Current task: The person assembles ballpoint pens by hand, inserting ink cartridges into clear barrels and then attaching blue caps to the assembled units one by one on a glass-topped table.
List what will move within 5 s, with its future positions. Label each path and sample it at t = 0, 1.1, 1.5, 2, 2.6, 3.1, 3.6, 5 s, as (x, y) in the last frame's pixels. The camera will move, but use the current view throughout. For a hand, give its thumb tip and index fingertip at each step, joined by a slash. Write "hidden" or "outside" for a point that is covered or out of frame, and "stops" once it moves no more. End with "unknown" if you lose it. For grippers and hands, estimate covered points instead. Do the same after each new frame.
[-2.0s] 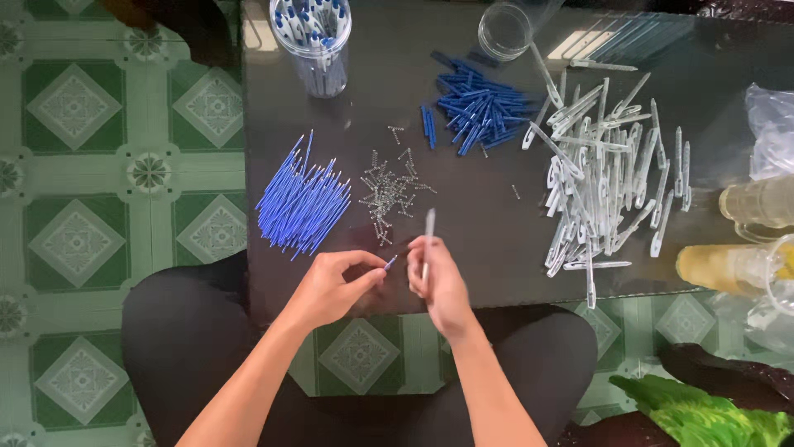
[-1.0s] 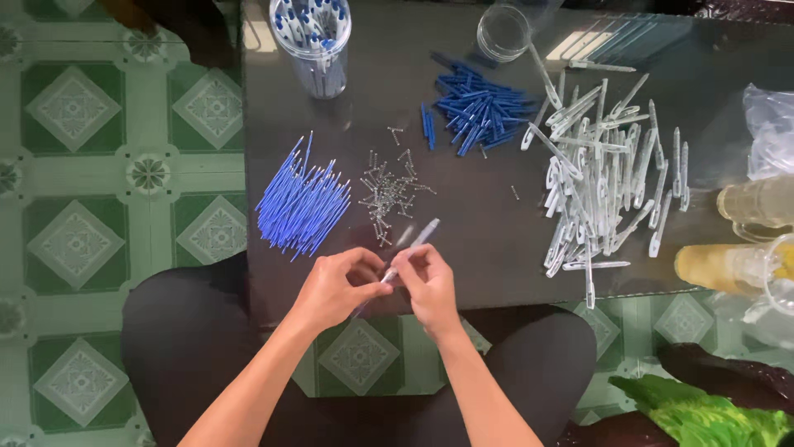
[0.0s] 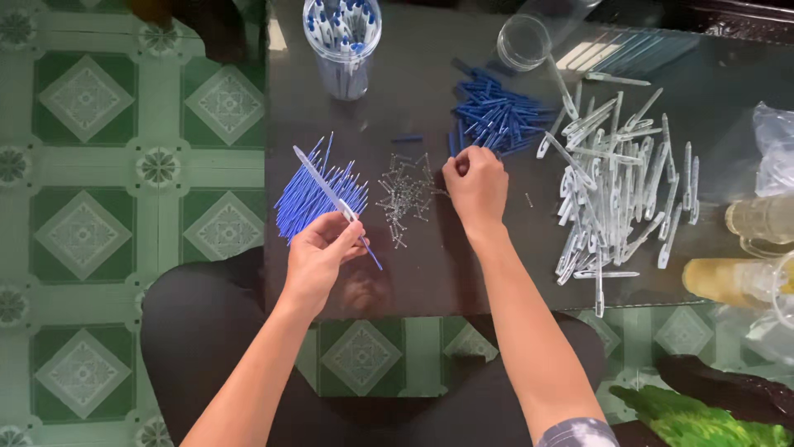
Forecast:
clear pen barrel: (325, 184) (320, 191) (319, 195) (344, 210) (357, 221) (354, 224) (347, 223) (363, 231)
blue ink cartridge: (362, 243) (367, 243) (370, 244) (380, 247) hidden hidden hidden hidden
dark blue pen cap: (452, 145) (425, 269) (412, 268) (400, 263) (402, 261) (396, 267) (396, 265) hidden
left hand: (358, 224)/(357, 216) (358, 226)/(357, 218) (361, 227)/(358, 218) (383, 242)/(378, 234) (392, 249)/(390, 246) (386, 253)/(386, 248) (381, 250)/(381, 243) (396, 261)/(393, 268)
right hand: (453, 163)/(461, 170) (411, 272)/(417, 269) (401, 273)/(398, 263) (395, 269)/(397, 257) (408, 269)/(407, 261) (392, 272)/(390, 261) (399, 273)/(396, 263) (402, 268)/(389, 273)

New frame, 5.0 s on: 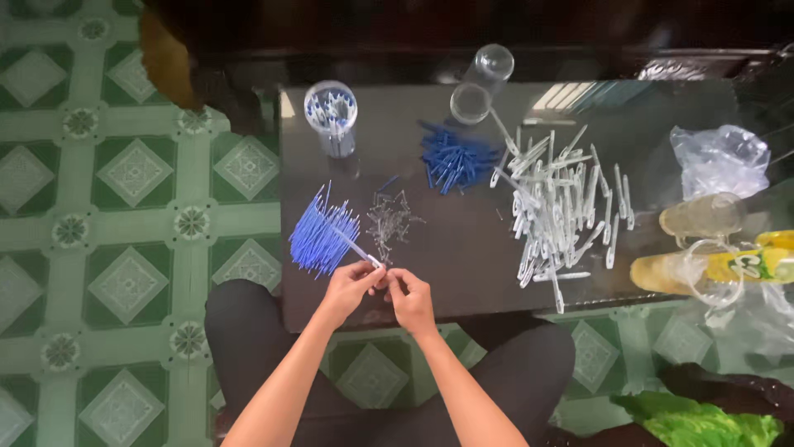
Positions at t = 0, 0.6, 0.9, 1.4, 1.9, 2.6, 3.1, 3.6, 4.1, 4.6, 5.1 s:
clear pen barrel: (356, 247) (356, 245) (356, 246) (308, 122) hidden hidden hidden hidden hidden hidden hidden
clear pen barrel: hidden hidden hidden hidden hidden hidden (516, 185) (474, 243) (450, 271) (447, 278) (397, 256)
left hand: (382, 268)/(381, 274) (383, 266)/(379, 270) (382, 263)/(383, 269) (294, 132)/(292, 141) (348, 156)/(334, 159) (344, 260)/(342, 260) (342, 264)/(338, 265) (343, 263)/(337, 265) (344, 263)/(337, 260) (348, 263)/(344, 265) (362, 297)/(361, 295)
right hand: (388, 274)/(378, 279) (386, 271)/(380, 272) (389, 270)/(384, 269) (393, 276)/(389, 275) (494, 240)/(494, 235) (453, 178)/(459, 183) (513, 194)/(523, 192) (472, 243)/(469, 240) (444, 278)/(445, 270) (447, 276)/(440, 277) (391, 266)/(394, 264)

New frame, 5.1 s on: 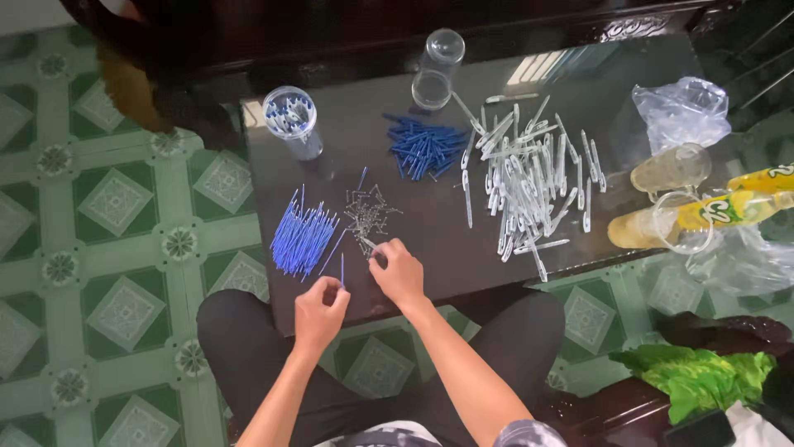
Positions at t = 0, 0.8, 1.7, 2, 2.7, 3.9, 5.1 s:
dark blue pen cap: (362, 178) (362, 178) (362, 178) (362, 178) (362, 178) (362, 178) (370, 302)
clear pen barrel: (376, 251) (407, 266) (391, 279) (394, 284) (415, 276) (371, 273) (300, 257)
blue ink cartridge: (342, 274) (368, 294) (371, 297) (372, 298) (388, 313) (373, 321) (346, 281)
small metal spring: hidden (388, 269) (374, 283) (375, 284) hidden hidden hidden
left hand: (344, 296)/(344, 293) (361, 307)/(364, 306) (367, 308)/(372, 297) (376, 307)/(378, 290) (381, 321)/(385, 317) (377, 312)/(373, 300) (334, 272)/(334, 267)
right hand: (371, 261)/(374, 258) (395, 271)/(392, 269) (376, 282)/(373, 280) (376, 287)/(374, 284) (419, 266)/(415, 259) (361, 282)/(364, 280) (376, 312)/(372, 304)

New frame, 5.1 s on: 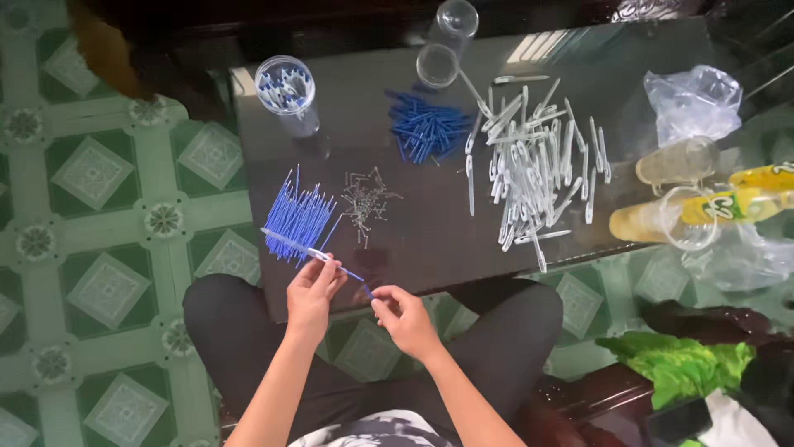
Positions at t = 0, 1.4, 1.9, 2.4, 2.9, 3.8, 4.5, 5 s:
clear pen barrel: (296, 245) (310, 245) (349, 266) (354, 260) (262, 82) hidden hidden hidden
blue ink cartridge: (345, 271) (358, 282) hidden hidden hidden hidden hidden hidden
clear pen barrel: (470, 185) (470, 185) (470, 185) (470, 185) (470, 185) (470, 185) (476, 181) (438, 229)
left hand: (332, 261)/(332, 255) (345, 268)/(345, 260) (379, 290)/(382, 289) (383, 290)/(385, 291) (249, 124)/(249, 126) (374, 274)/(357, 296) stops
right hand: (375, 303)/(372, 295) (388, 306)/(379, 303) (384, 296)/(383, 293) (385, 295)/(377, 301) (428, 257)/(422, 258) (433, 237)/(427, 238) (477, 201)/(474, 205) (458, 234)/(454, 230)

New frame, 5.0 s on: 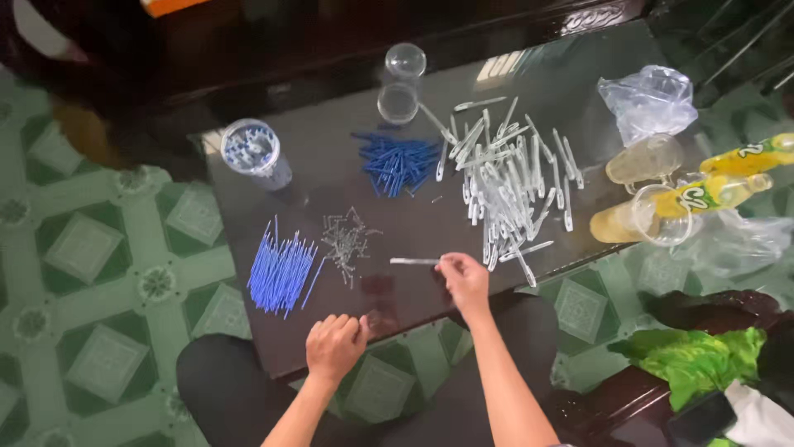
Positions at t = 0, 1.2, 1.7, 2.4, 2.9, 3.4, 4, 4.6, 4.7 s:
clear pen barrel: (422, 261) (459, 284) (434, 295) (398, 311) (397, 317) (394, 318) (394, 318) (388, 290) (384, 297)
blue ink cartridge: (313, 283) (315, 272) (323, 279) (349, 315) (350, 320) (351, 323) (352, 322) (360, 322) (359, 323)
small metal spring: hidden hidden (348, 281) (366, 295) (361, 304) (358, 310) (359, 313) hidden hidden
left hand: (364, 317)/(350, 343) (313, 284)/(311, 284) (322, 293)/(318, 296) (345, 325)/(348, 324) (345, 329)/(349, 329) (347, 329)/(351, 327) (351, 325)/(354, 321) (357, 328)/(359, 325) (358, 329)/(359, 327)
right hand: (442, 263)/(437, 260) (461, 249)/(450, 255) (345, 293)/(358, 293) (371, 298)/(371, 285) (368, 302)/(367, 299) (362, 306)/(362, 301) (377, 288)/(367, 295) (407, 264)/(401, 263) (404, 265)/(397, 265)

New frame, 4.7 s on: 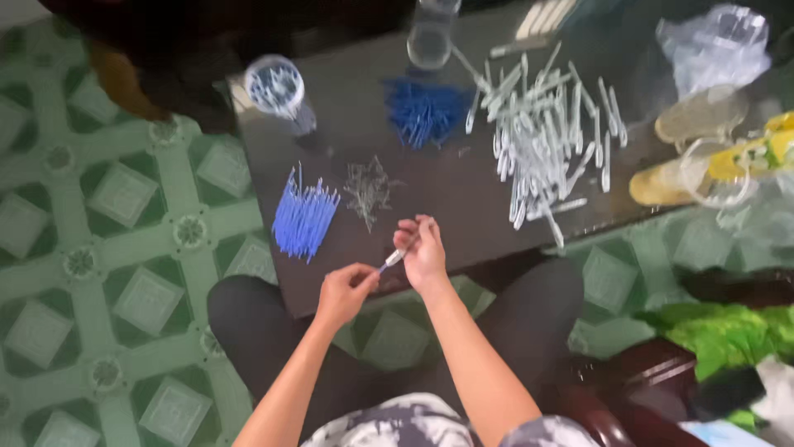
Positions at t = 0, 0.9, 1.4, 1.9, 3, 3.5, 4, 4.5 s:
clear pen barrel: (404, 248) (354, 235) (352, 236) (341, 232) (312, 209) (310, 201) (307, 199) (341, 217)
blue ink cartridge: (378, 271) (376, 277) (375, 275) (371, 266) (361, 244) (360, 240) (358, 238) hidden
dark blue pen cap: hidden hidden (426, 138) (403, 240) (381, 256) (379, 256) (378, 254) (389, 257)
left hand: (377, 276)/(378, 275) (370, 265)/(374, 256) (368, 262)/(374, 257) (363, 258)/(364, 249) (350, 234)/(349, 222) (349, 232)/(349, 217) (349, 231)/(347, 216) (383, 252)/(378, 235)
right hand: (426, 217)/(420, 218) (406, 180)/(402, 184) (423, 133)/(426, 141) (403, 253)/(402, 248) (391, 268)/(386, 263) (390, 268)/(385, 263) (391, 267)/(386, 261) (386, 263)/(388, 259)

